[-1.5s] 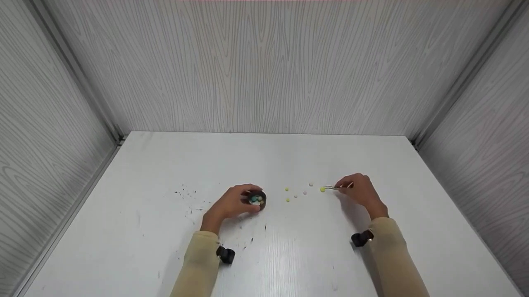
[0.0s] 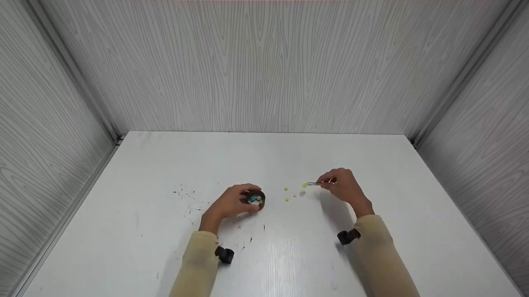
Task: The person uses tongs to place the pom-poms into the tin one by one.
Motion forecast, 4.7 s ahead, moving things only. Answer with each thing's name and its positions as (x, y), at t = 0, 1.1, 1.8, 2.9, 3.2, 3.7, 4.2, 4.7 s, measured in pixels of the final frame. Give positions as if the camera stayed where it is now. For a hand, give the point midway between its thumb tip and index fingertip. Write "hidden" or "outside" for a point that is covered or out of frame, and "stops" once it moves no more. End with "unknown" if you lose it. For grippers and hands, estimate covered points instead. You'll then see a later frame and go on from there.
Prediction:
metal tweezers: (320, 183) (299, 186) (283, 189) (269, 193) (269, 194) (274, 191) (285, 185) (297, 182)
yellow pom-pom: (304, 186) (283, 189) (268, 194) (257, 198) (258, 199) hidden hidden hidden
right hand: (316, 180) (294, 182) (279, 186) (264, 190) (264, 190) (269, 188) (281, 181) (294, 179)

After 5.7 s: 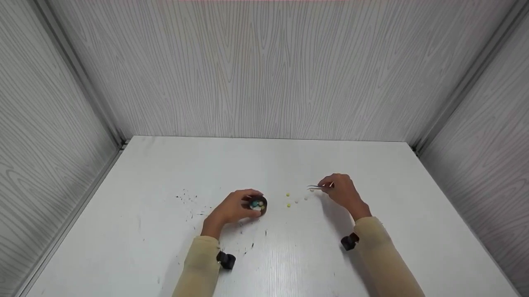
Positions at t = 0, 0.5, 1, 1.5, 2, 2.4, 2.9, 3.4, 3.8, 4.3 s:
metal tweezers: (322, 187) (325, 187) (326, 188) (326, 187) (319, 186) (311, 187) (302, 189) (292, 192) (284, 196) (279, 199)
white pom-pom: (312, 190) (312, 190) (312, 190) (311, 190) (304, 190) (296, 190) (287, 191) (277, 196) (269, 200) (264, 203)
right hand: (317, 184) (321, 183) (322, 185) (322, 184) (317, 183) (308, 184) (299, 186) (289, 188) (282, 191) (275, 194)

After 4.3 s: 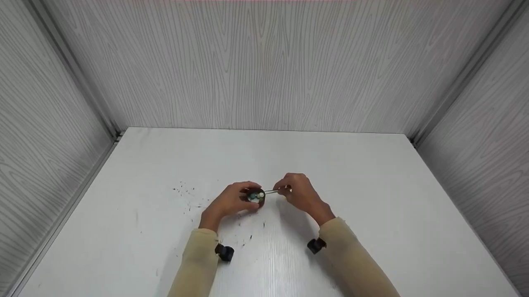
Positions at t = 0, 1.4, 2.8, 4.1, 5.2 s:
metal tweezers: (278, 191) (273, 192) (301, 183) (297, 183) (278, 186)
yellow pom-pom: (286, 187) (286, 187) (286, 187) (283, 189) (263, 191)
right hand: (274, 186) (269, 188) (297, 180) (295, 180) (275, 183)

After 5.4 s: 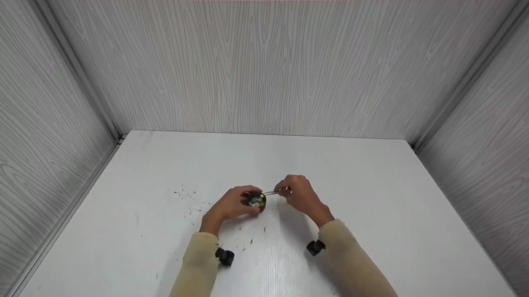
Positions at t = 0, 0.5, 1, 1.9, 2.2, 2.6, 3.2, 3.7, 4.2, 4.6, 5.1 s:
metal tweezers: (277, 192) (271, 195) (273, 195) (295, 193) (298, 195) (301, 197) stops
right hand: (274, 187) (269, 190) (270, 190) (291, 189) (294, 191) (298, 194) stops

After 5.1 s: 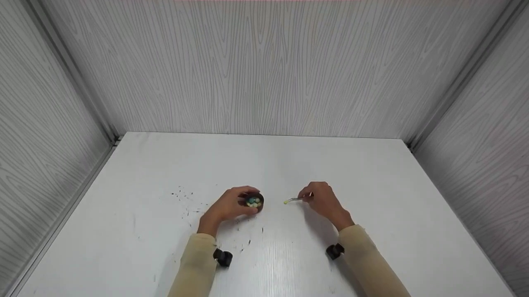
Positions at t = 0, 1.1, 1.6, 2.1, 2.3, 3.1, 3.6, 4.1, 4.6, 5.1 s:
metal tweezers: (300, 198) (297, 197) (295, 196) (284, 193) (278, 193) (269, 196) (272, 195) (290, 190) (304, 191) (307, 193)
yellow pom-pom: (285, 202) (283, 202) (280, 201) (269, 198) (263, 197) (256, 200) hidden hidden hidden hidden
right hand: (298, 194) (294, 193) (293, 191) (281, 189) (275, 189) (268, 190) (270, 190) (288, 186) (301, 187) (305, 189)

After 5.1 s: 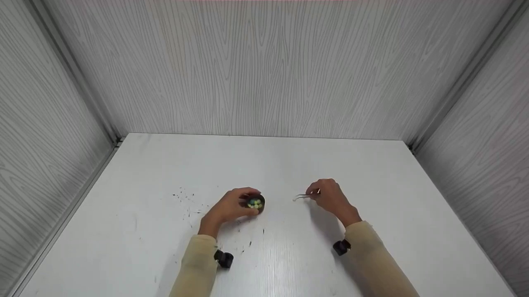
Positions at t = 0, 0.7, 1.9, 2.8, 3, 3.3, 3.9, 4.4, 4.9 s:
metal tweezers: (308, 195) (307, 195) (288, 195) (268, 199) (269, 198) (274, 196) (281, 194) (295, 190) (307, 192)
cream pom-pom: (294, 200) (293, 201) (273, 199) (256, 204) hidden hidden hidden hidden hidden
right hand: (306, 191) (304, 191) (285, 190) (265, 194) (267, 193) (270, 192) (278, 190) (292, 187) (302, 188)

